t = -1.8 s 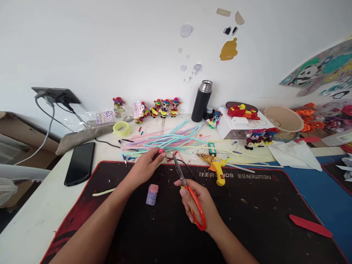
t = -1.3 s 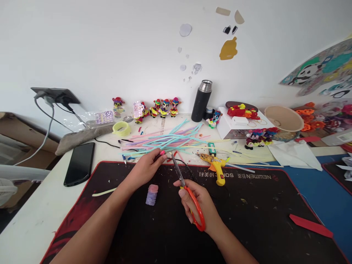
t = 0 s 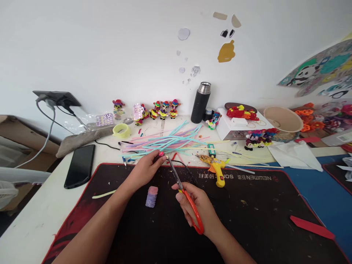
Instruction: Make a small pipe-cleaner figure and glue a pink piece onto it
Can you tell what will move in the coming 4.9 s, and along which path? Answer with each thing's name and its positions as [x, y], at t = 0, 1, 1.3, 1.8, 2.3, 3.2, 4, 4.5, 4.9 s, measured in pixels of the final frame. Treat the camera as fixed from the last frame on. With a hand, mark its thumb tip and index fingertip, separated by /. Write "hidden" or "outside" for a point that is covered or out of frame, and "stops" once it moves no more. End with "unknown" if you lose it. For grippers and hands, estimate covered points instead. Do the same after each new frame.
scissors with red and yellow handles: [183, 191] [182, 191] [182, 191] [183, 191] [189, 207] [182, 217] stops
left hand: [167, 156]/[160, 163] [166, 155]/[162, 160] [166, 155]/[162, 160] [165, 153]/[160, 159] [165, 155]/[160, 160] [168, 156]/[162, 162] [170, 159]/[164, 164] [171, 161]/[166, 166] [168, 163]/[164, 168]
right hand: [176, 191]/[171, 189] [175, 192]/[170, 190] [175, 192]/[170, 190] [177, 192]/[172, 189] [177, 219]/[181, 212] [180, 208]/[177, 199] [171, 160]/[172, 164] [171, 163]/[174, 167] [170, 165]/[173, 169]

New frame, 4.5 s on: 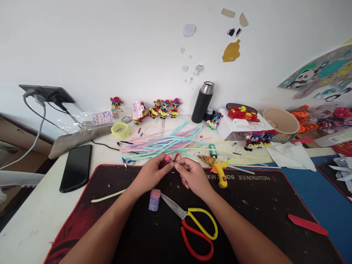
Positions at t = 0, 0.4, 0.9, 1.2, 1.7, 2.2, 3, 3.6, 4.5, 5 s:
pink lighter: [167, 159] [166, 161] [168, 163] [168, 164] [170, 167] [170, 164] [175, 174] [183, 178] [180, 171] [176, 172]
right hand: [174, 164]/[177, 168] [173, 167]/[176, 171] [173, 168]/[174, 171] [177, 165]/[179, 169] [178, 165]/[179, 170] [177, 166]/[177, 169] [183, 166]/[183, 170] [185, 164]/[184, 171] [182, 166]/[178, 175] [175, 169]/[180, 184]

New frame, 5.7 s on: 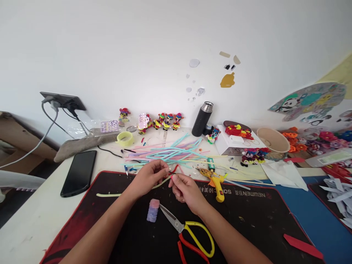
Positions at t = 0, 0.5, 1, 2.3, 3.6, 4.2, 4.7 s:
pink lighter: [173, 178] [171, 177] [171, 178] [172, 177] [178, 172] stops
right hand: [173, 175]/[170, 186] [170, 176]/[175, 189] [166, 177]/[175, 189] [165, 177]/[175, 188] [179, 171]/[178, 182] [178, 172]/[176, 183] [177, 173]/[176, 184]

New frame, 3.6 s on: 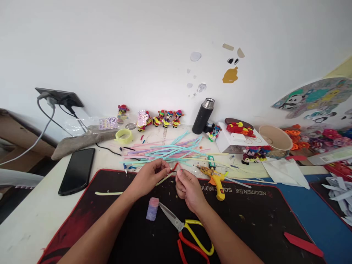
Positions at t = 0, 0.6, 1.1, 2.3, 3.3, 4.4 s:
pink lighter: [178, 171] [177, 172] [177, 172] [177, 173] [172, 179] [173, 178]
right hand: [179, 170]/[178, 181] [178, 171]/[176, 181] [177, 171]/[175, 182] [176, 171]/[176, 185] [166, 178]/[174, 190] [167, 179]/[174, 189]

